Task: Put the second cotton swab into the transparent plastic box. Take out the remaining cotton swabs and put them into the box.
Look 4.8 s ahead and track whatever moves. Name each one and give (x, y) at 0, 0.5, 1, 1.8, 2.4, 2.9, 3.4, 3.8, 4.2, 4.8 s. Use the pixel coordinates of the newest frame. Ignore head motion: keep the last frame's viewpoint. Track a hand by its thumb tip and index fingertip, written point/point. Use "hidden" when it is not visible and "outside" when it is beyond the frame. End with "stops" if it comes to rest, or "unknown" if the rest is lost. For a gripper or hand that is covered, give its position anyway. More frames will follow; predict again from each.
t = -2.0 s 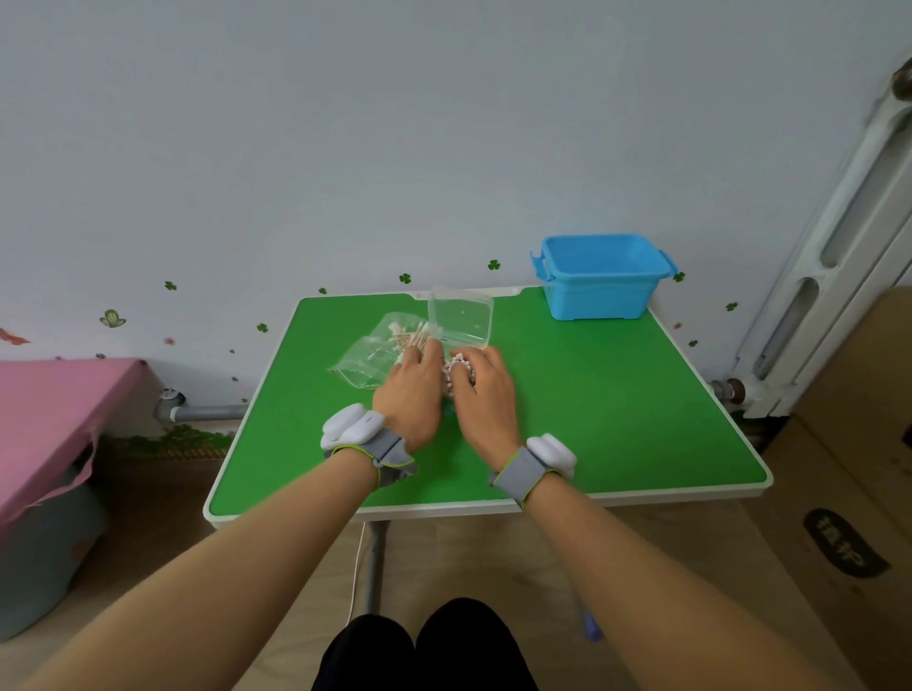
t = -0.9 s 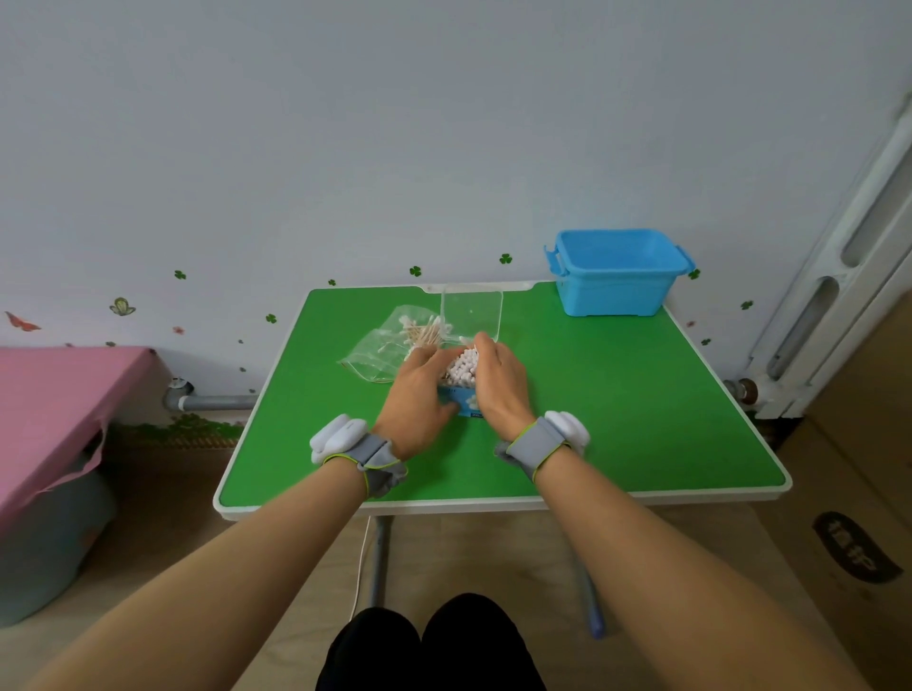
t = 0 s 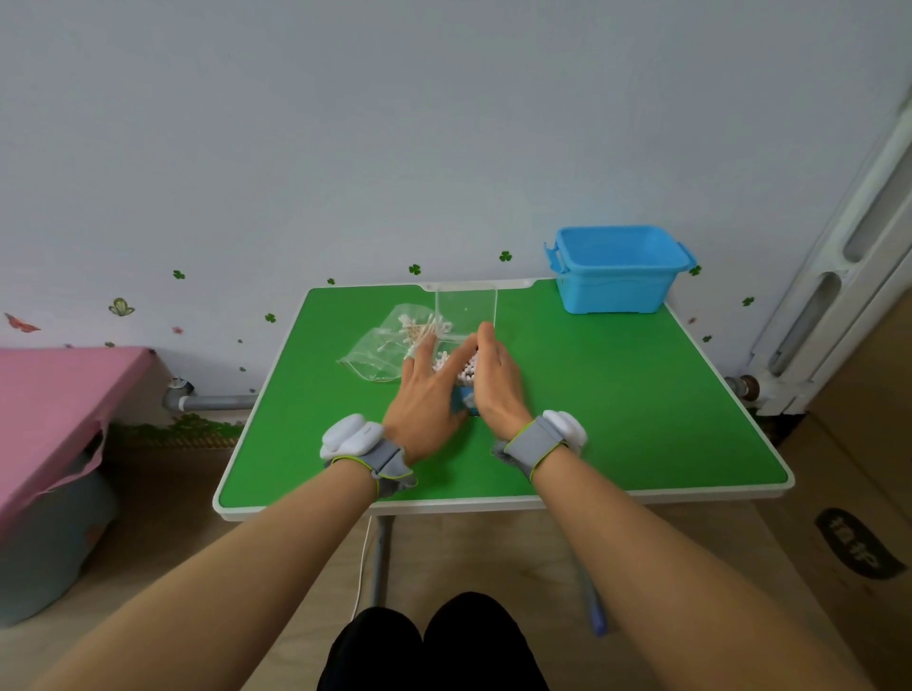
left hand: (461, 402)/(472, 328) (469, 402)/(458, 349) (474, 398)/(464, 339) (470, 402)/(457, 348) (474, 399)/(466, 339) (475, 403)/(446, 331) (416, 398)/(394, 338) (366, 398)/(347, 361) (349, 399)/(344, 367) (351, 375)/(375, 358)
right hand: (488, 321)/(470, 335) (455, 349)/(456, 357) (473, 339)/(464, 346) (463, 341)/(457, 344) (470, 341)/(459, 337) (502, 338)/(481, 330) (488, 327)/(472, 327) (396, 360)/(377, 361) (381, 386)/(372, 372) (375, 389)/(372, 344)

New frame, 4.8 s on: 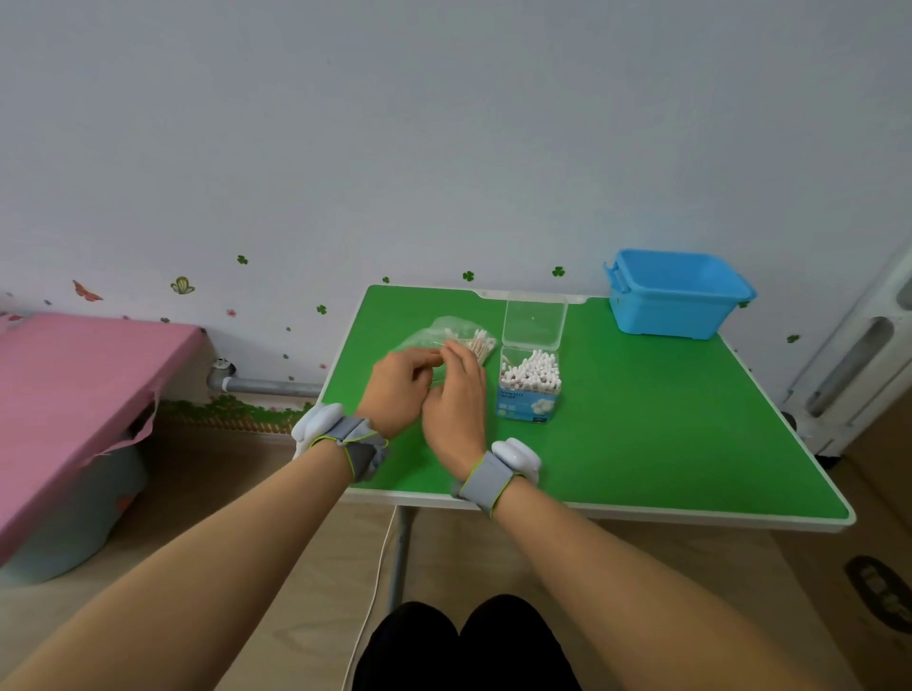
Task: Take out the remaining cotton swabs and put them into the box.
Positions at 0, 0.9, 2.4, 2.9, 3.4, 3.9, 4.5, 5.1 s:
clear plastic bag: (447, 336) (436, 335) (433, 347) (429, 356) (427, 359) (420, 346) (420, 345) (431, 341)
bunch of wooden cotton swabs: (477, 345) (462, 350) (442, 343) (431, 349) (429, 354) (421, 348) (419, 355) (423, 360)
left hand: (423, 370)/(445, 357) (419, 355)/(440, 352) (440, 369)/(446, 362) (447, 377)/(450, 379) (431, 375)/(442, 375) (421, 371)/(425, 382) (430, 364)/(442, 359) (433, 373)/(441, 377)
right hand: (447, 386)/(445, 343) (462, 355)/(453, 368) (441, 353)/(447, 354) (431, 351)/(432, 359) (438, 354)/(445, 367) (451, 346)/(446, 359) (445, 346)/(428, 357) (462, 333)/(451, 341)

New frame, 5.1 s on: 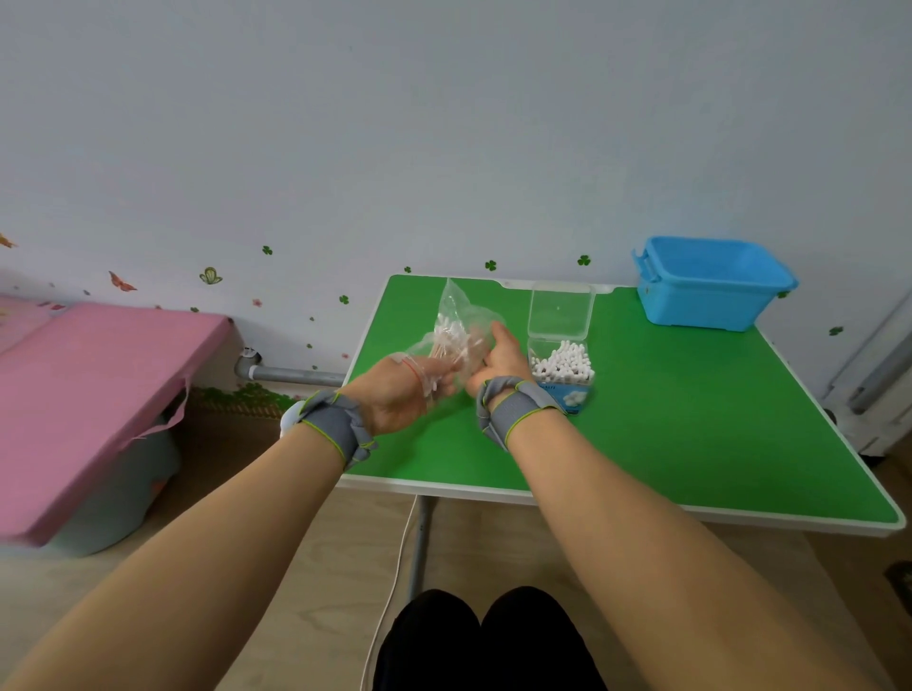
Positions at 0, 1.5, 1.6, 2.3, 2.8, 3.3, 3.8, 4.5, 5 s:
clear plastic bag: (455, 331) (466, 303) (472, 297) (463, 312) (514, 324) stops
bunch of wooden cotton swabs: (445, 350) (446, 359) (445, 358) (440, 360) (460, 351) (483, 352) (482, 359) (486, 360) (471, 364)
left hand: (456, 364)/(463, 368) (454, 373)/(455, 381) (452, 375)/(454, 383) (445, 377)/(441, 387) (456, 378)/(450, 392) (468, 389)/(480, 382) (454, 337)/(465, 326) (452, 362)/(455, 364) (438, 341)/(453, 331)
right hand: (485, 323)/(473, 331) (484, 331)/(476, 331) (487, 324)/(482, 325) (485, 312)/(497, 332) (425, 343)/(435, 366) (457, 352)/(455, 357) (457, 356)/(455, 363) (459, 343)/(468, 358) (440, 354)/(446, 365)

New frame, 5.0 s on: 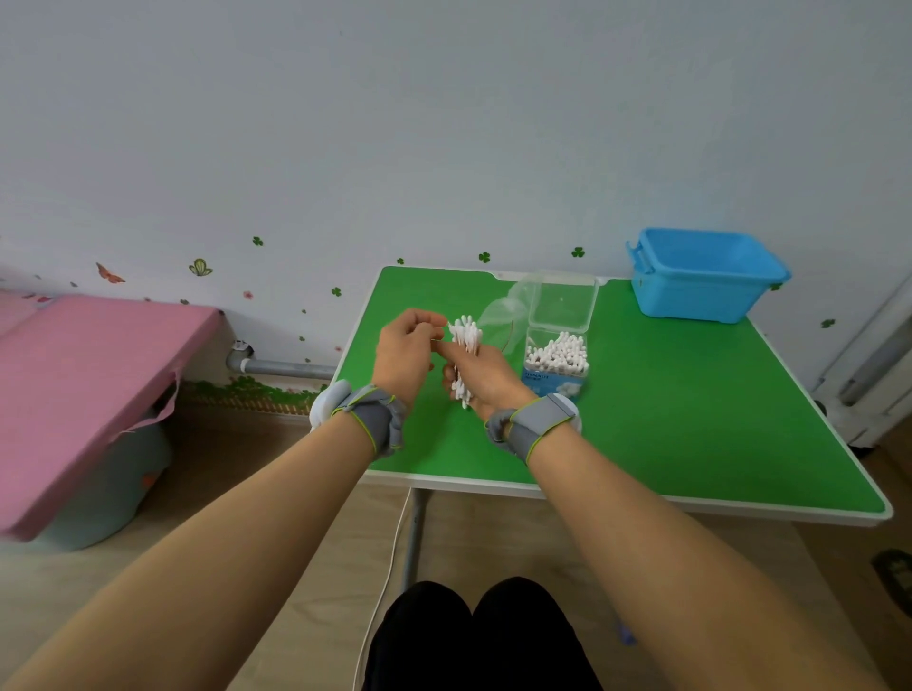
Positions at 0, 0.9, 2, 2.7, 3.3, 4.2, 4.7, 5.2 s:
bunch of wooden cotton swabs: (463, 356) (454, 360) (464, 365) (458, 360) (457, 362) (440, 359) stops
left hand: (429, 333)/(445, 323) (420, 339)/(442, 331) (454, 342)/(465, 329) (419, 337)/(442, 333) (430, 344)/(446, 352) (413, 338)/(419, 355) (414, 337)/(420, 352) (418, 346)/(429, 352)
right hand: (431, 346)/(437, 357) (428, 355)/(440, 365) (453, 352)/(440, 363) (426, 360)/(434, 355) (447, 329)/(447, 347) (442, 338)/(451, 353) (453, 345)/(447, 363) (464, 344)/(456, 362)

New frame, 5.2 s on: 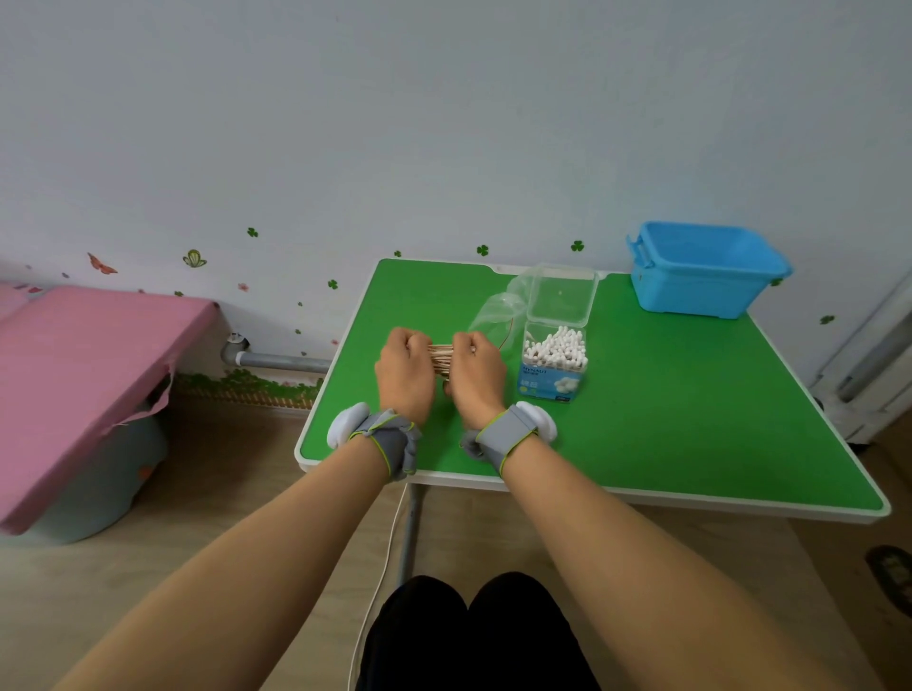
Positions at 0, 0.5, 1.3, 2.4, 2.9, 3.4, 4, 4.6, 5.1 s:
bunch of wooden cotton swabs: (440, 358) (440, 356) (440, 355) (508, 326) (527, 301) (514, 298) (512, 301) (507, 303) (506, 307)
left hand: (414, 340)/(425, 346) (418, 328)/(423, 345) (410, 334)/(418, 362) (494, 287)/(497, 313) (504, 260)/(505, 283) (489, 262)/(494, 285) (486, 267)/(493, 287) (480, 269)/(488, 291) (478, 274)/(487, 296)
right hand: (461, 337)/(453, 356) (465, 335)/(458, 355) (465, 335)/(454, 352) (535, 300)/(520, 321) (579, 294)/(564, 299) (540, 319)/(540, 335) (531, 323)/(540, 348) (531, 328)/(530, 354) (531, 334)/(526, 363)

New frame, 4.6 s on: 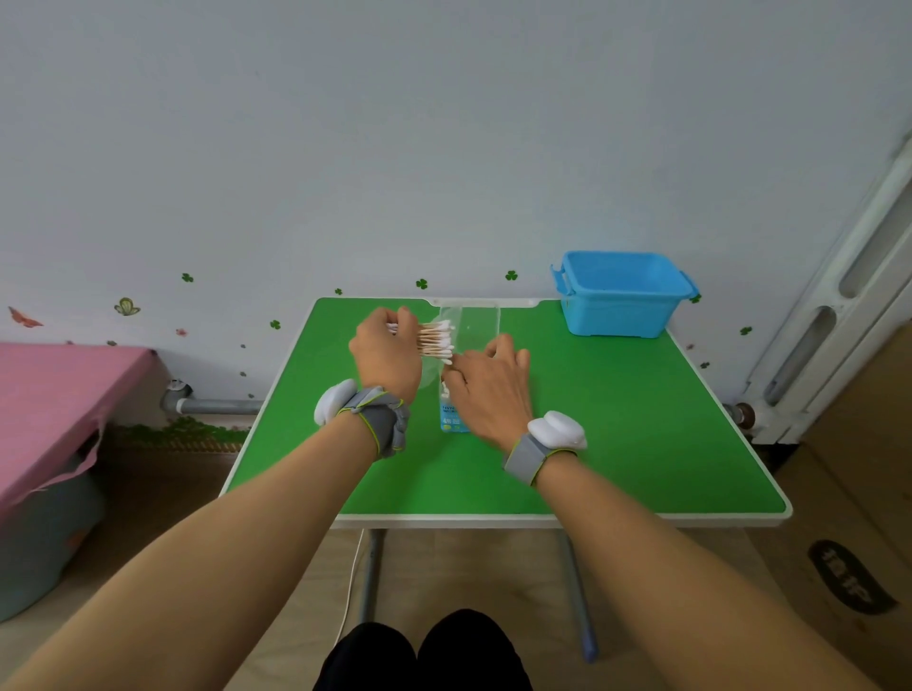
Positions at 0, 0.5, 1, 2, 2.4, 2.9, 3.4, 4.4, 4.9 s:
bunch of wooden cotton swabs: (429, 339) (428, 343) (426, 345) (433, 354) (445, 359) (452, 367) (456, 377) (473, 380) (487, 382)
transparent lidded swab box with blue label: (456, 403) (461, 405) (462, 407) (462, 408) (463, 409) (465, 410) (466, 409) (470, 407) (482, 406)
left hand: (400, 308)/(409, 329) (399, 313)/(409, 333) (397, 317)/(406, 335) (406, 320)/(409, 339) (429, 319)/(420, 340) (462, 340)/(440, 349) (464, 338)/(443, 341) (472, 339)/(461, 339) (487, 355)/(474, 362)
right hand: (453, 362)/(456, 387) (454, 367)/(453, 396) (453, 371)/(457, 387) (467, 355)/(461, 372) (475, 349)/(471, 357) (473, 352)/(464, 355) (472, 360)/(469, 362) (498, 361)/(497, 343) (507, 358)/(502, 342)

